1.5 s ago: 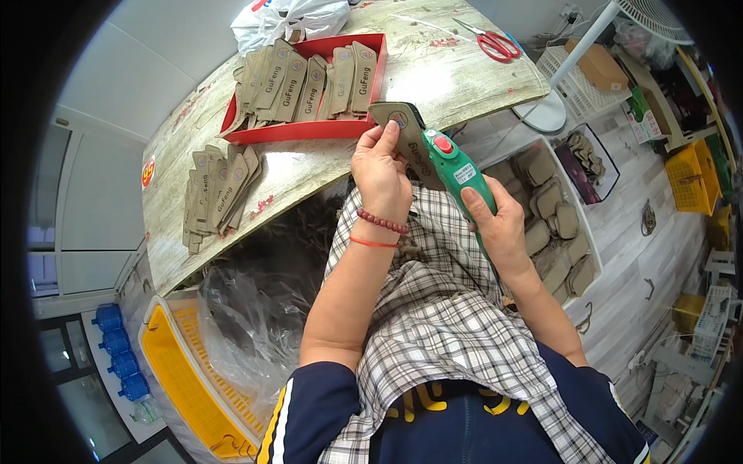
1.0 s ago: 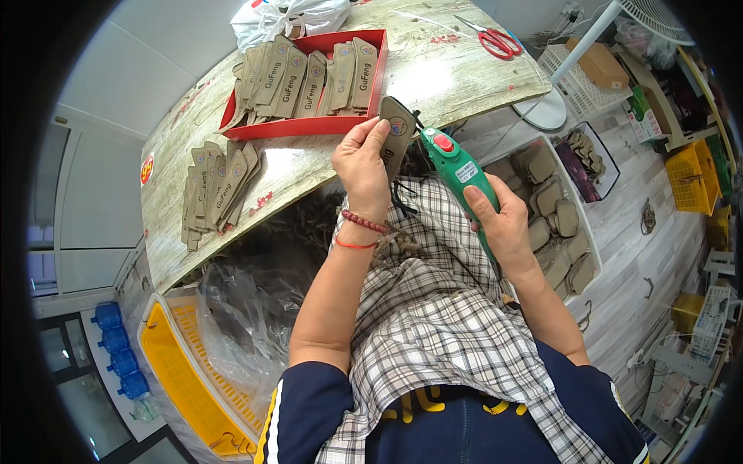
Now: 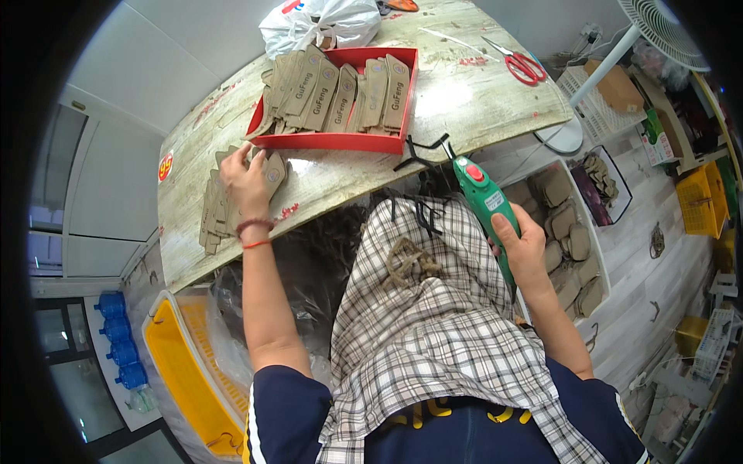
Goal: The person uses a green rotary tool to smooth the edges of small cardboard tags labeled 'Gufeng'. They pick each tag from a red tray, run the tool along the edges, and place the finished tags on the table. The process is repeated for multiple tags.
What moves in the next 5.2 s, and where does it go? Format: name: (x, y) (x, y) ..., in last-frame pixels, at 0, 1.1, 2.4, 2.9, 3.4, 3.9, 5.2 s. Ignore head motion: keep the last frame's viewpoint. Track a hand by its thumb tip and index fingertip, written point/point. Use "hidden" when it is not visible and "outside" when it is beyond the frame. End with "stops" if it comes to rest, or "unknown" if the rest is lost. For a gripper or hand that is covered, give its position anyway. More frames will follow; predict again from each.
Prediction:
green rotary tool: (488, 200) (481, 190) (490, 200) (488, 196) (491, 197) (492, 203) (473, 207)
brown GuFeng tag: (272, 179) (270, 208) stops
brown GuFeng tag: hidden (357, 72) (429, 170) (434, 171) (330, 166) (262, 193) (262, 193)
left hand: (256, 152)/(249, 148) (352, 65)/(346, 62) (418, 149)/(415, 141) (423, 156)/(425, 146) (328, 152)/(330, 146) (397, 79)/(373, 76) (343, 161)/(337, 158)
right hand: (495, 214)/(490, 207) (486, 207)/(485, 198) (494, 219)/(491, 210) (493, 215)/(490, 204) (497, 211)/(491, 204) (499, 215)/(494, 209) (478, 220)/(476, 213)

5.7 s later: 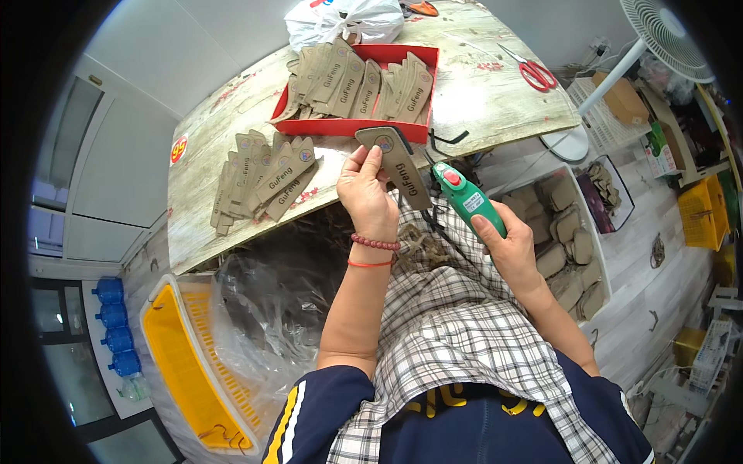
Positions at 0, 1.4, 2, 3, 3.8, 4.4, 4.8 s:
green rotary tool: (469, 201) (488, 204) (500, 199) (476, 207) (497, 202) (496, 204) (498, 197)
brown GuFeng tag: (398, 166) (432, 171) (346, 163) (273, 172) stops
brown GuFeng tag: hidden (366, 176) (366, 176) (403, 163) (458, 182) (440, 171) (446, 178)
left hand: (373, 149)/(366, 146) (420, 156)/(423, 147) (341, 148)/(344, 141) (384, 141)/(377, 141) (442, 158)/(434, 160) (429, 154)/(430, 150) (439, 164)/(443, 161)
right hand: (474, 218)/(477, 208) (495, 221)/(492, 213) (505, 215)/(502, 206) (481, 222)/(483, 212) (503, 218)/(500, 212) (505, 219)/(499, 214) (505, 213)/(499, 208)

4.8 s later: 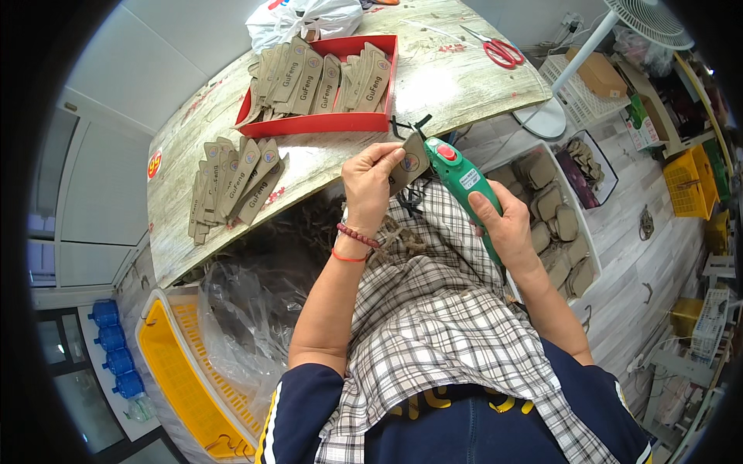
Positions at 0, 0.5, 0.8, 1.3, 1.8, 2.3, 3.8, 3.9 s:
brown GuFeng tag: (406, 164) (247, 159) (241, 176) (241, 176) (241, 176) (241, 176) hidden hidden
brown GuFeng tag: hidden hidden hidden (369, 75) (420, 134) (423, 159) (240, 172) (240, 172)
left hand: (402, 151)/(405, 148) (240, 148)/(231, 143) (380, 73)/(364, 75) (357, 74)/(356, 69) (401, 114)/(403, 116) (413, 139)/(414, 137) (331, 73)/(324, 76) (349, 66)/(339, 70)
right hand: (472, 194)/(468, 190) (475, 196)/(472, 192) (473, 194)/(473, 190) (470, 178)/(469, 170) (475, 189)/(475, 181) stops

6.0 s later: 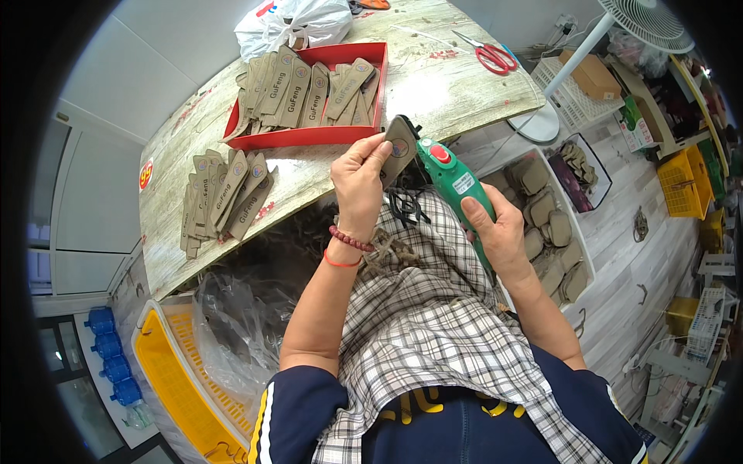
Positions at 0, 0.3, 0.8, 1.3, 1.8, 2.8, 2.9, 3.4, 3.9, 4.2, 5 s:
green rotary tool: hidden (460, 181) (441, 189) (455, 190) (466, 187) (462, 183) (462, 181) (458, 187) (461, 179) (465, 184) (457, 172)
brown GuFeng tag: (396, 152) (398, 160) (367, 167) (238, 169) (227, 188) (227, 188) (227, 188) (227, 188) (227, 188) hidden hidden
brown GuFeng tag: (349, 88) (349, 88) (349, 88) (349, 88) (367, 69) (416, 160) (416, 165) (395, 150) (358, 158) (230, 184) hidden
left hand: (385, 144)/(389, 134) (388, 151)/(393, 142) (358, 151)/(361, 148) (233, 144)/(229, 142) (367, 69)/(361, 67) (400, 137)/(399, 137) (401, 142)/(401, 141) (385, 137)/(389, 130) (353, 149)/(358, 146) (215, 175)/(209, 173) (338, 56)/(336, 49)

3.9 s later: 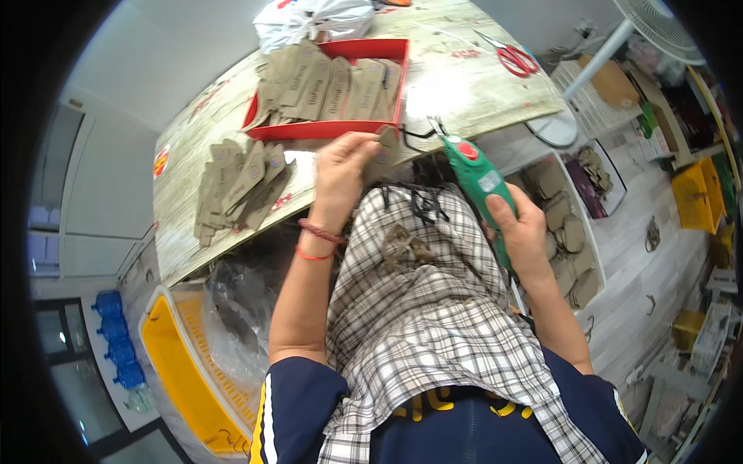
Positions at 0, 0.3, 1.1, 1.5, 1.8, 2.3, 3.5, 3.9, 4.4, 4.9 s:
brown GuFeng tag: (381, 153) (247, 174) hidden hidden hidden hidden hidden hidden hidden hidden
brown GuFeng tag: hidden hidden (367, 69) (416, 130) (436, 144) (423, 147) (408, 152) (245, 172) hidden hidden
left hand: (375, 144)/(379, 141) (232, 165)/(226, 162) (361, 51)/(360, 44) (393, 101)/(392, 102) (418, 122)/(417, 122) (415, 130)/(418, 125) (401, 139)/(404, 136) (239, 166)/(236, 165) (368, 78)/(351, 80) (380, 79)/(378, 78)

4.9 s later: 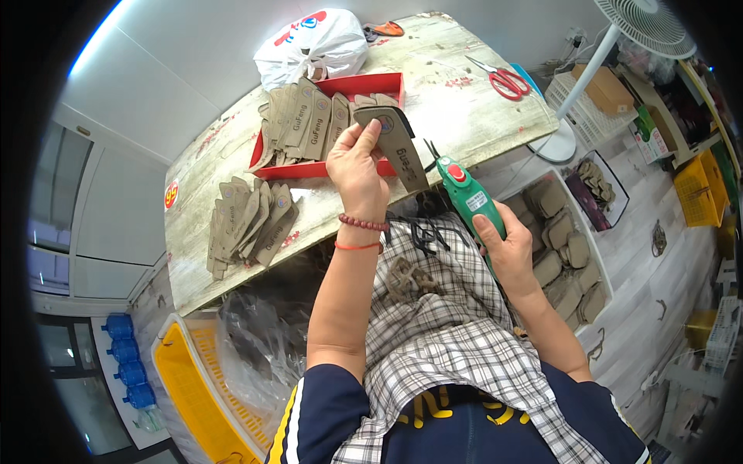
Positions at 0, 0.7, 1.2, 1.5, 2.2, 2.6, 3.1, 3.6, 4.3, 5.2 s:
green rotary tool: (471, 201) (481, 221) (480, 221) (476, 222) (472, 226) (475, 227) (479, 225) (481, 221) (479, 226) (476, 212)
brown GuFeng tag: (397, 146) (435, 191) (419, 195) (417, 193) (411, 190) (416, 191) (423, 193) (424, 199) (257, 202) (261, 215)
left hand: (374, 121)/(372, 120) (417, 166)/(417, 166) (414, 170)/(415, 165) (414, 173)/(418, 167) (407, 170)/(411, 169) unknown
right hand: (476, 218)/(478, 206) (487, 236)/(487, 224) (487, 238)/(484, 228) (485, 238)/(481, 229) (479, 242)/(478, 231) (482, 242)/(481, 231) (486, 242)/(483, 230) (487, 238)/(485, 226) (486, 239)/(482, 232) (483, 224)/(480, 218)

